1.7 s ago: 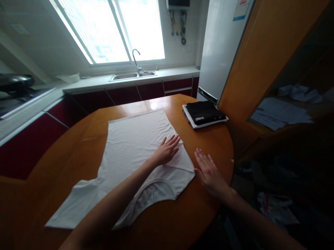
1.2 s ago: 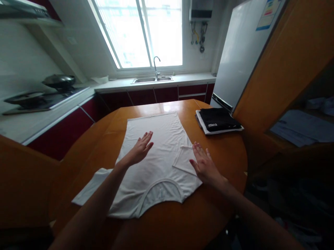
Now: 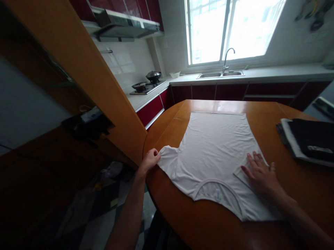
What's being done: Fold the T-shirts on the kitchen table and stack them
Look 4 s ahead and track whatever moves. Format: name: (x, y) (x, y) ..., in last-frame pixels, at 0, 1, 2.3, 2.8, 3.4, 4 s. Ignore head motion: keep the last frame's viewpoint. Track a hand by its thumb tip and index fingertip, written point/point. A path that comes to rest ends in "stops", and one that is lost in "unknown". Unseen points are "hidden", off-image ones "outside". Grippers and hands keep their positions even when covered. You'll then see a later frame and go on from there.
white T-shirt: (217, 156) (223, 155) (222, 157) (222, 153) (221, 150) (219, 150)
left hand: (160, 155)/(157, 157) (175, 154)/(178, 154) (176, 151)/(178, 149) (183, 148)/(182, 147) (192, 156)/(193, 146) (188, 145)/(190, 143)
right hand: (245, 165)/(248, 155) (193, 159)/(192, 162) (198, 165)/(195, 166) (199, 163)/(196, 162) (207, 189)/(197, 184) (246, 160)/(238, 154)

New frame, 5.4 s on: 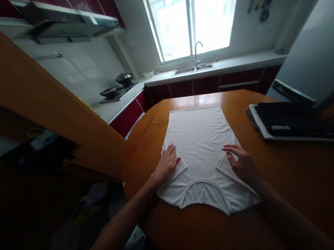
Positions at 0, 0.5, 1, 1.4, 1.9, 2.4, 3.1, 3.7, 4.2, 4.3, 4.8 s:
left hand: (180, 159)/(177, 147) (182, 161)/(176, 148) (176, 164)/(176, 152) (164, 188)/(164, 187) (154, 196)/(157, 198) (158, 187)/(163, 183) (178, 156)/(177, 146) (180, 160)/(177, 149) (181, 161)/(175, 149) (181, 161)/(175, 149) (184, 165)/(177, 150)
right hand: (228, 153)/(222, 151) (242, 150)/(233, 144) (240, 150)/(233, 146) (234, 154)/(227, 150) (221, 162)/(217, 160) (222, 161)/(216, 157) (248, 144)/(246, 134) (221, 159)/(226, 148) (218, 162)/(224, 148) (218, 161)/(224, 148) (218, 159)/(225, 146)

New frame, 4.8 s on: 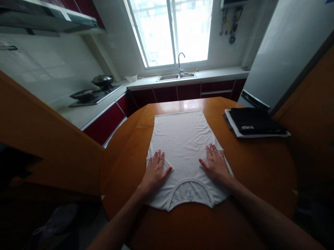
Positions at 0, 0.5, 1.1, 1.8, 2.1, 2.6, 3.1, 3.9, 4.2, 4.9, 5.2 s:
white T-shirt: (184, 151) (184, 151) (184, 151) (184, 151) (184, 151) (184, 153) (184, 153) (183, 146) (183, 142) (182, 135) (182, 135)
left hand: (171, 167)/(164, 153) (170, 167)/(162, 154) (170, 166)/(162, 154) (158, 171)/(160, 158) (149, 204)/(156, 198) (146, 204)/(151, 206) (145, 195)/(147, 199) (152, 166)/(153, 165) (149, 152)/(149, 151) (155, 134)/(155, 133) (157, 134)/(157, 134)
right hand: (202, 159)/(207, 146) (203, 158)/(210, 147) (204, 158)/(210, 147) (214, 160)/(210, 153) (228, 189)/(222, 183) (232, 192)/(228, 194) (229, 179)/(227, 182) (216, 156)/(216, 159) (216, 142)/(216, 144) (205, 127)/(206, 128) (204, 127)/(205, 128)

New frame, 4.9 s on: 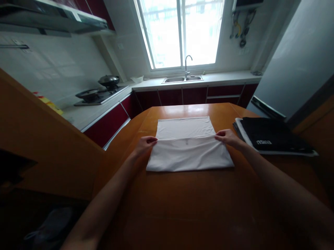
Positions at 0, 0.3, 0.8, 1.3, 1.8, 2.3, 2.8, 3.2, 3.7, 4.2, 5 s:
white T-shirt: (187, 144) (187, 144) (187, 144) (187, 150) (188, 181) (188, 177) stops
left hand: (158, 143)/(158, 141) (161, 142)/(160, 141) (150, 164)/(149, 166) (148, 177)/(146, 178) (132, 229)/(133, 224) (171, 190)/(170, 173) (175, 193)/(172, 173) (177, 197)/(175, 176) (181, 209)/(179, 185) (152, 173)/(152, 176) (152, 172)/(150, 174)
right hand: (214, 138)/(215, 139) (213, 138)/(214, 139) (229, 158)/(230, 163) (234, 168)/(235, 173) (256, 206)/(253, 205) (204, 182)/(206, 165) (200, 182)/(202, 164) (198, 190)/(198, 170) (201, 201)/(199, 179) (222, 160)/(224, 163) (224, 162)/(224, 164)

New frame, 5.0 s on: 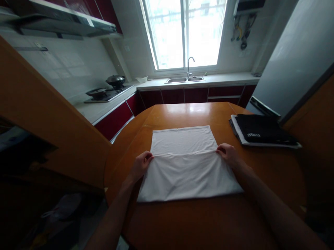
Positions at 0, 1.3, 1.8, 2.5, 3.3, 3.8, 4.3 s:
left hand: (154, 157)/(152, 159) (164, 156)/(165, 156) (165, 155)/(165, 155) (170, 172)/(169, 159) (145, 195)/(150, 188) (137, 204)/(146, 200) (138, 200)/(146, 196)
right hand: (216, 150)/(217, 153) (202, 153)/(200, 151) (200, 150)/(199, 150) (204, 166)/(203, 153) (240, 165)/(235, 162) (243, 192)/(236, 190) (245, 194)/(240, 194)

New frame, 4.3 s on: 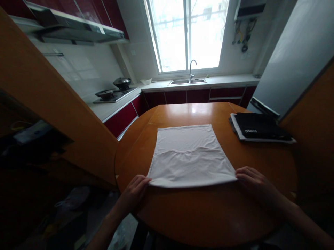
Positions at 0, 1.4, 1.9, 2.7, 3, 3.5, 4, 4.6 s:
white T-shirt: (188, 156) (189, 151) (189, 149) stops
left hand: (146, 184)/(152, 182) (160, 138)/(161, 139) (159, 137)/(160, 139) (187, 150)/(187, 142) unknown
right hand: (240, 181)/(236, 181) (215, 133)/(215, 136) (215, 132)/(215, 135) (196, 147)/(197, 139) (195, 149)/(196, 140) (201, 140)/(203, 132) (198, 144)/(201, 136) (202, 141)/(205, 134)

